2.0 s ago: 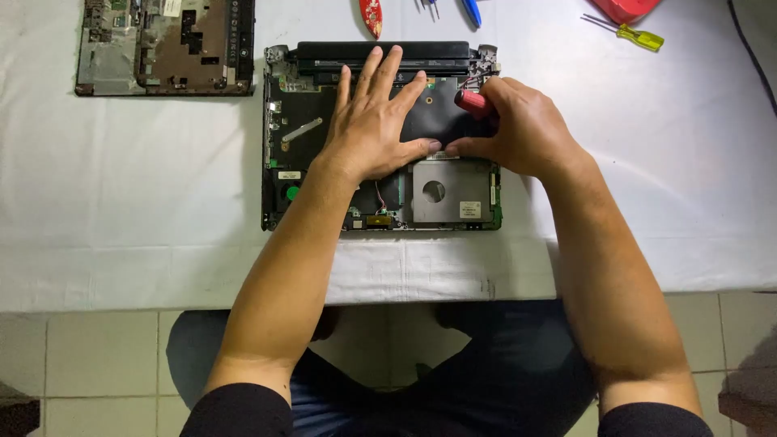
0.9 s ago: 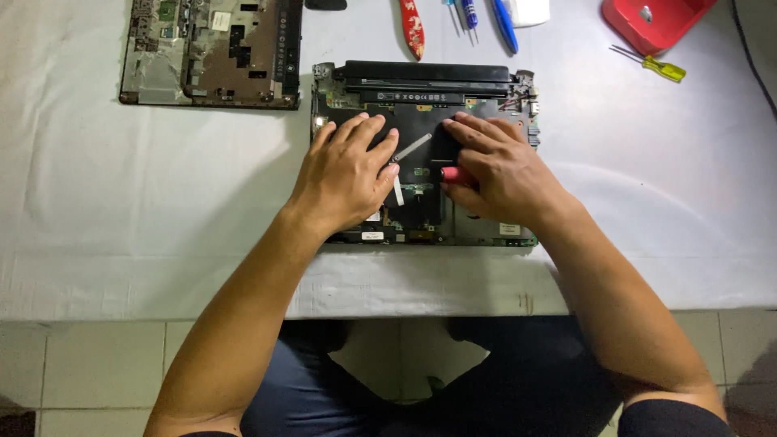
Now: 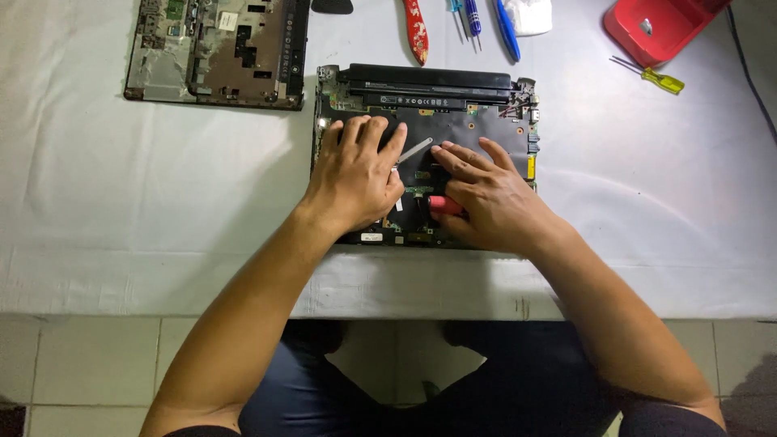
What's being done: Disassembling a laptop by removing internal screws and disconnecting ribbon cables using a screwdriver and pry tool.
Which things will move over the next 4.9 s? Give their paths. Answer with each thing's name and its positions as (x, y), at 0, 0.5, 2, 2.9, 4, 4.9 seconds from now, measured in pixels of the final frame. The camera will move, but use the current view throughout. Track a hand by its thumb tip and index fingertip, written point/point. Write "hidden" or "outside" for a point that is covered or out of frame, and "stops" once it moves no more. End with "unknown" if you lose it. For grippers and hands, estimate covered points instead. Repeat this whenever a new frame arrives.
red-handled precision screwdriver: (446, 205) (436, 192) (450, 176) (508, 136) (468, 146) (463, 151)
left hand: (393, 174)/(406, 134) (400, 160)/(403, 120) (391, 188)/(396, 135) (410, 186)/(399, 138) stops
right hand: (439, 217)/(457, 207) (423, 208)/(449, 198) (433, 194)/(452, 181) (475, 133)/(472, 141) (435, 170)/(451, 153) (431, 175)/(446, 157)

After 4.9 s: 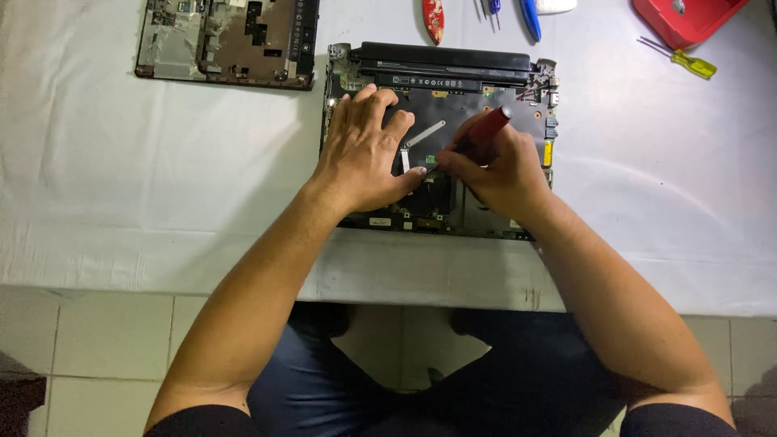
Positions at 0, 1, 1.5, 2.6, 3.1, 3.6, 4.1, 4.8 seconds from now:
red-handled precision screwdriver: (476, 136) (476, 136) (442, 178) (446, 170) (449, 169) (442, 174) stops
left hand: (421, 174)/(410, 123) (419, 175)/(409, 122) (408, 218)/(410, 122) (403, 218)/(411, 123) (405, 221)/(411, 121) (409, 228)/(409, 121) stops
right hand: (442, 160)/(458, 142) (440, 156)/(456, 144) (415, 208)/(422, 191) (420, 200)/(429, 183) (417, 203)/(426, 186) (418, 206)/(426, 185) (415, 205)/(424, 188) (410, 214)/(419, 197)

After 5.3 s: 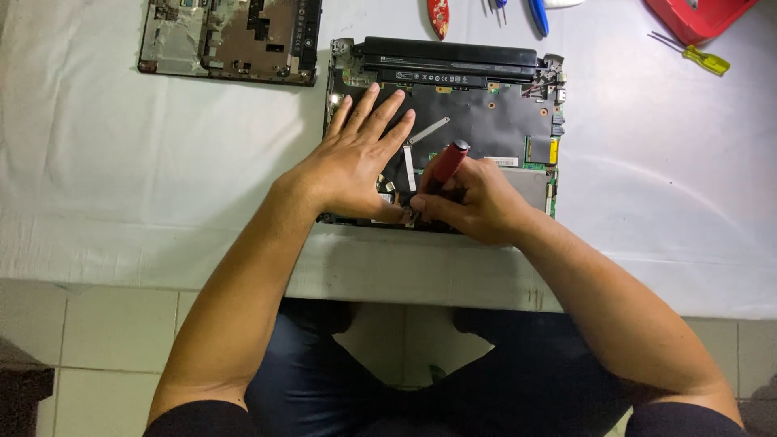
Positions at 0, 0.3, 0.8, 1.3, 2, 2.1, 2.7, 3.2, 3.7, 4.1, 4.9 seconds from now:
left hand: (408, 223)/(412, 117) (401, 225)/(402, 137) (400, 231)/(398, 146) (400, 233)/(399, 146) (396, 235)/(400, 146) stops

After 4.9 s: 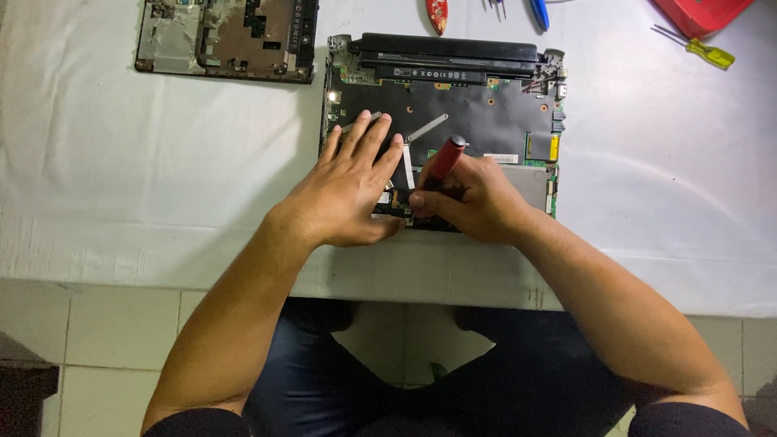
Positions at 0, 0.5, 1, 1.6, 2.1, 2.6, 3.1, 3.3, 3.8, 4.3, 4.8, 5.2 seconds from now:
red-handled precision screwdriver: (439, 170) (460, 150) (469, 187) (466, 186) (449, 167) (377, 159) (380, 164) (380, 161) (365, 149) (384, 161) (386, 159) (389, 154)
left hand: (393, 231)/(399, 143) (403, 228)/(400, 141) (404, 224)/(402, 154) (429, 211)/(443, 181) (427, 207)/(440, 176) (401, 190)/(404, 179) (399, 202)/(405, 184) (403, 200)/(407, 183) (400, 178)/(397, 175) (407, 195)/(407, 187) (409, 196)/(408, 191) (413, 192)/(412, 184)
right hand: (411, 200)/(418, 186) (430, 176)/(436, 165) (430, 201)/(435, 198) (432, 205)/(441, 193) (441, 210)/(446, 191) (444, 198)/(440, 188) (443, 196)/(440, 189) (442, 196)/(439, 188) (443, 195)/(437, 191) (442, 196)/(436, 192) stops

